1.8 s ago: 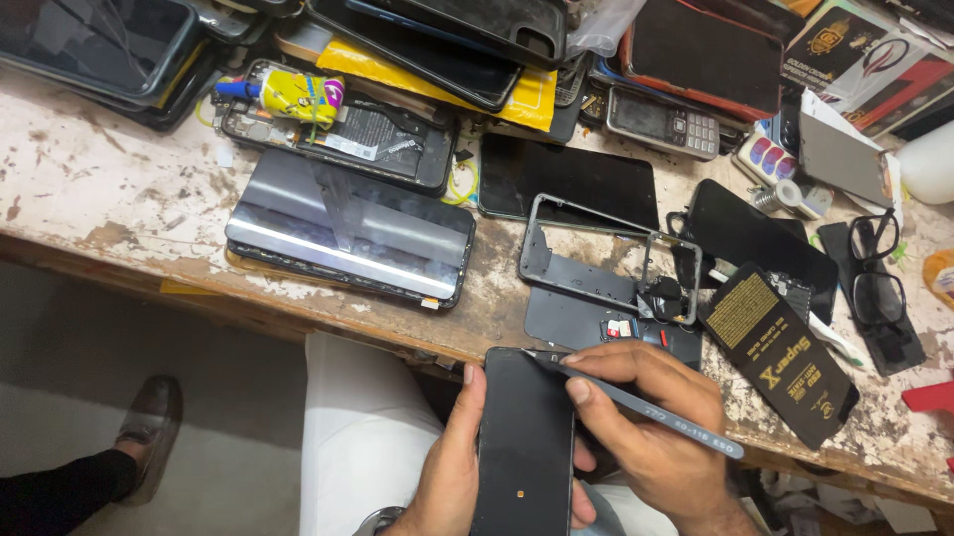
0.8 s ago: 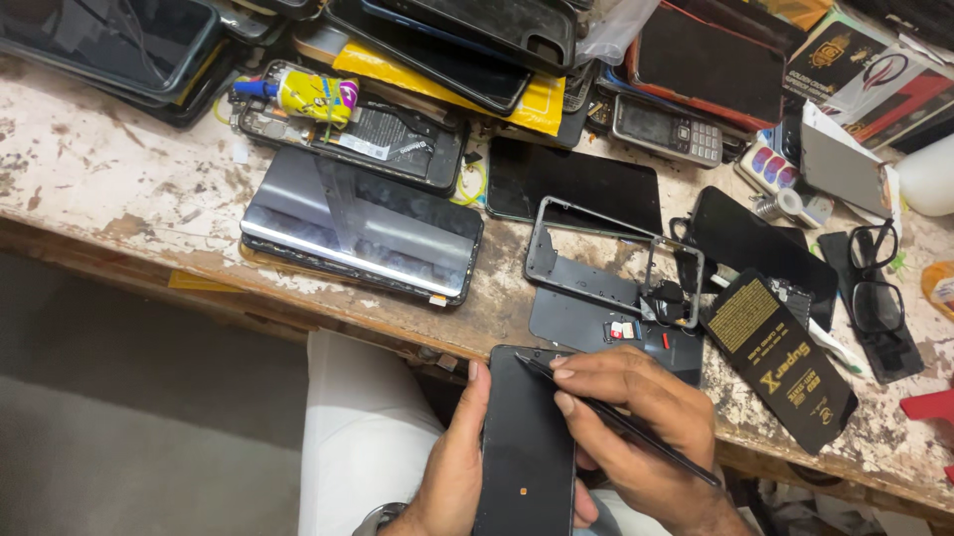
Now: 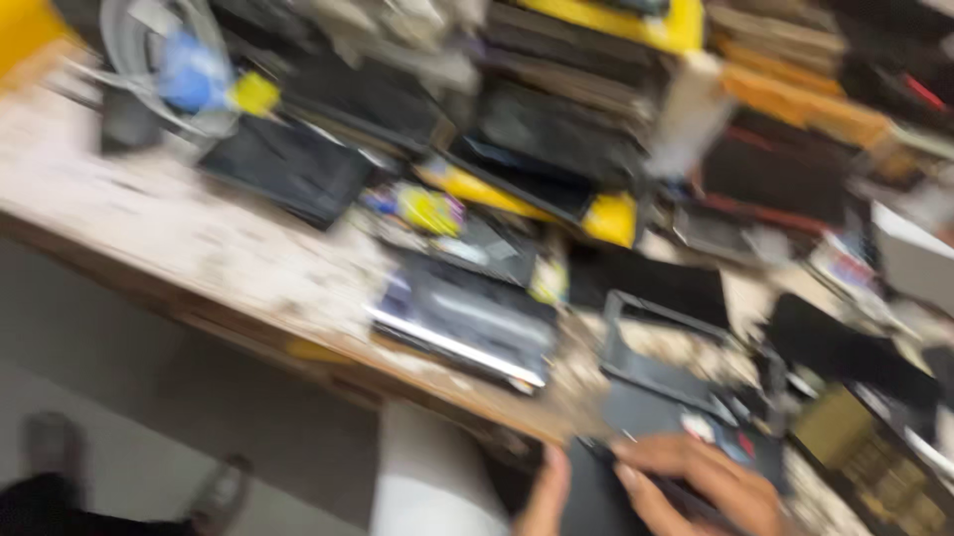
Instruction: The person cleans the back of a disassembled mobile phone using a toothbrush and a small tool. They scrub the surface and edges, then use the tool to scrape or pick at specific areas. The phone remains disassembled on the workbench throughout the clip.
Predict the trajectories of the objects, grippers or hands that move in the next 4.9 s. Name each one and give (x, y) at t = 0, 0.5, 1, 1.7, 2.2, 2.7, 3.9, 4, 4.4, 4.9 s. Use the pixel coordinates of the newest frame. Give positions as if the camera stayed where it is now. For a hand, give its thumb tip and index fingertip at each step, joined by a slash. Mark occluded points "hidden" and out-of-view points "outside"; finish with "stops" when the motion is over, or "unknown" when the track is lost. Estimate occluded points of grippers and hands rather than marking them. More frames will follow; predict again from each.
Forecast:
black phone with back cover removed: (596, 509) outside (572, 534) outside outside outside outside outside outside outside
dark gray tweezers: (674, 494) (683, 445) (685, 433) (738, 500) (722, 516) (710, 510) outside outside outside outside
left hand: (533, 440)/(622, 452) (535, 439)/(632, 496) (525, 422)/(627, 504) (540, 425)/outside (566, 451)/outside (567, 452)/outside (570, 446)/outside (570, 445)/outside (571, 445)/(647, 510) (578, 450)/(643, 498)
right hand: (640, 476)/(638, 462) (644, 458)/(639, 442) (620, 442)/(612, 429) (681, 481)/(680, 446) (649, 478)/(662, 466) (631, 472)/(649, 466) (618, 491)/(642, 491) (612, 508)/(634, 506) (610, 521)/(629, 517) outside

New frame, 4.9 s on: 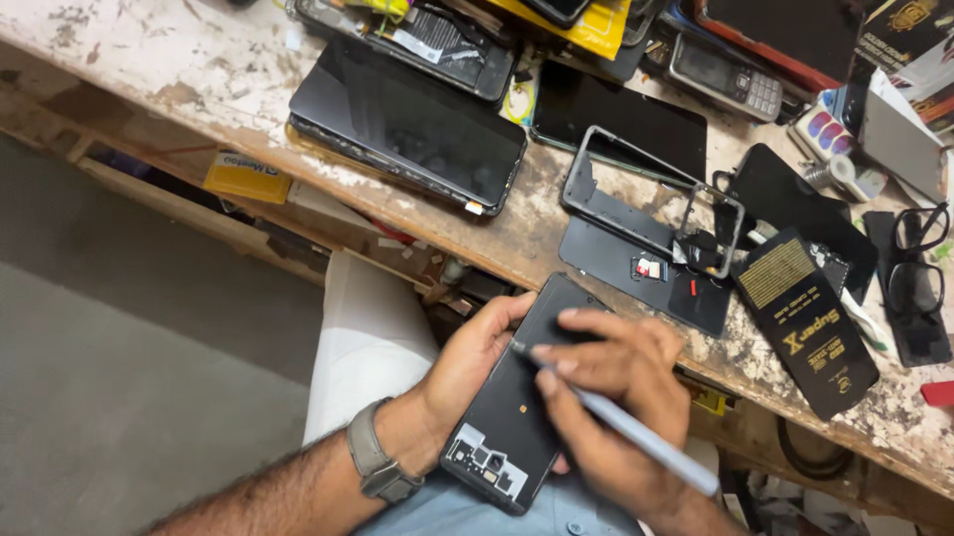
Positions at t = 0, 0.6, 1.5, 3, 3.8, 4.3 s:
black phone with back cover removed: (529, 393) (532, 390) (530, 390) (555, 358) (547, 365) (553, 357)
dark gray tweezers: (614, 417) (612, 421) (607, 426) (691, 385) (677, 396) (650, 381)
left hand: (525, 304)/(582, 344) (529, 299)/(573, 334) (533, 299)/(560, 335) (548, 423)/(566, 301) (551, 377)/(557, 341) (561, 372)/(568, 340)
right hand: (529, 399)/(549, 395) (543, 397)/(568, 393) (529, 400)/(559, 398) (639, 351)/(664, 330) (630, 377)/(644, 351) (610, 372)/(609, 345)

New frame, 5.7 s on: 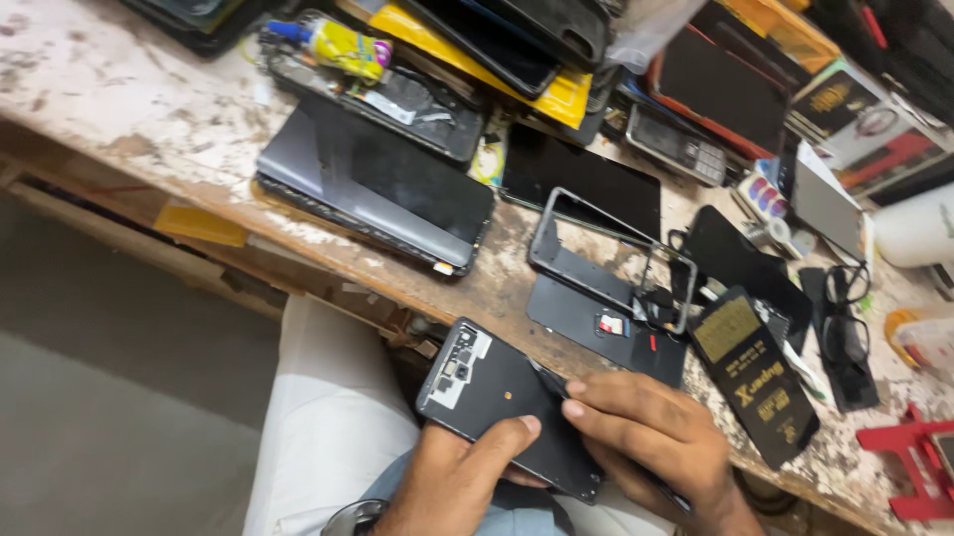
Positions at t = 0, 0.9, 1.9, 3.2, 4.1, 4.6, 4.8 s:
dark gray tweezers: (611, 432) (621, 435) (630, 409) (630, 399) (577, 366) (571, 356) (585, 362)
left hand: (522, 425)/(520, 370) (525, 424)/(529, 381) (528, 425)/(535, 389) (530, 424)/(529, 375) stops
right hand: (562, 426)/(561, 398) (573, 413)/(588, 385) (587, 392)/(589, 378) (570, 378)/(573, 366) (532, 354)/(537, 341) (520, 349)/(520, 337) (529, 350)/(530, 336)

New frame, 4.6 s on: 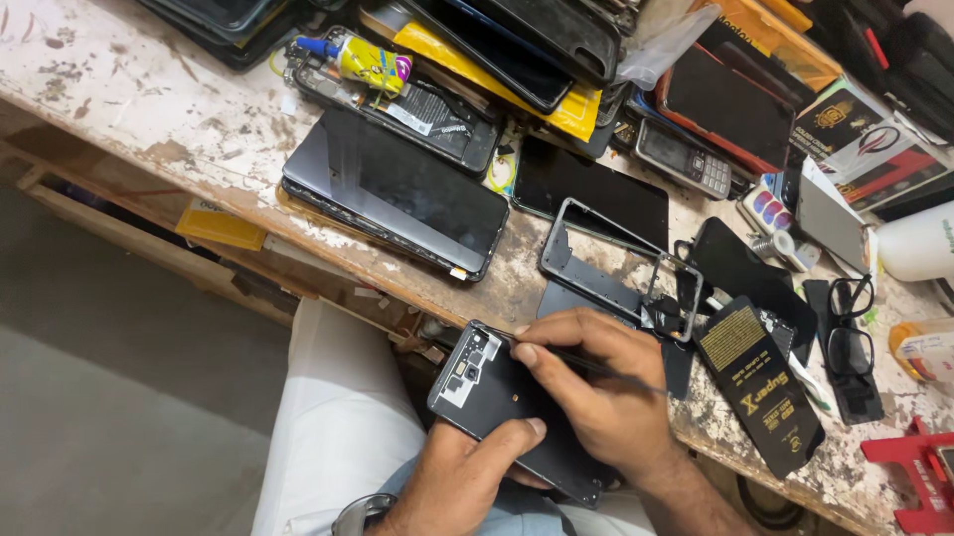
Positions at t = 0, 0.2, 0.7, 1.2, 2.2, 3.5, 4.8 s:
dark gray tweezers: (578, 362) (592, 368) (580, 391) (579, 392) (588, 374) (588, 377) (588, 285)
right hand: (528, 354)/(529, 342) (537, 356)/(538, 342) (526, 369)/(535, 355) (523, 367)/(534, 357) (531, 357)/(537, 346) (542, 367)/(537, 347) (563, 295)/(559, 289)

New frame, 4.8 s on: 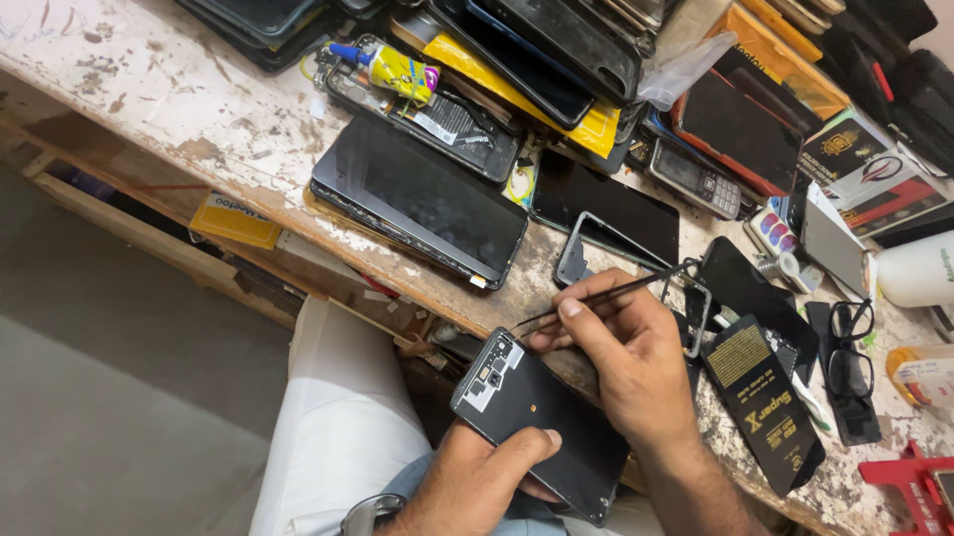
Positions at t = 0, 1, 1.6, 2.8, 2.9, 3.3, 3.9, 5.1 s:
black phone with back cover removed: (544, 421) (542, 421) (539, 417) (555, 366) (533, 422) (502, 477) (508, 471) (512, 470)
dark gray tweezers: (596, 298) (590, 280) (576, 310) (774, 350) (804, 396) (674, 476) (655, 464) (653, 464)
left hand: (550, 438)/(552, 403) (550, 437)/(553, 407) (543, 436)/(546, 397) (577, 339)/(580, 333) (559, 393)/(564, 380) (524, 452)/(527, 440) (530, 450)/(538, 434) (528, 453)/(540, 435)
right hand: (571, 306)/(567, 300) (558, 293)/(555, 290) (561, 322)/(558, 310) (745, 341)/(759, 328) (760, 394)/(781, 382) (626, 447)/(646, 432) (606, 431)/(611, 408) (588, 436)/(597, 409)

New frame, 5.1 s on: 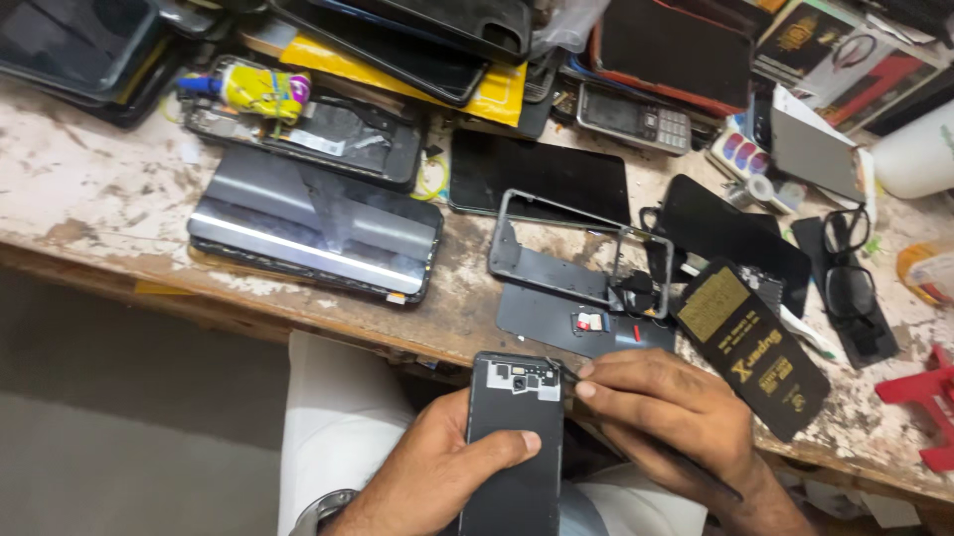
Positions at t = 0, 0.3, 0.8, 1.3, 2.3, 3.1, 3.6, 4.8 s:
dark gray tweezers: (647, 433) (653, 437) (582, 425) (607, 414) (633, 428) (597, 413) (598, 412) (596, 337)
left hand: (524, 442)/(538, 419) (528, 443)/(540, 421) (530, 439)/(538, 416) (530, 434)/(538, 415) (536, 438)/(545, 418) (539, 434)/(544, 420) (540, 430)/(546, 417) (531, 426)/(538, 416)
right hand: (579, 415)/(578, 388) (574, 410)/(567, 383) (547, 403)/(537, 382) (550, 400)/(540, 377) (559, 411)/(556, 378) (555, 396)/(546, 373) (544, 392)/(536, 372) (541, 357)/(531, 347)

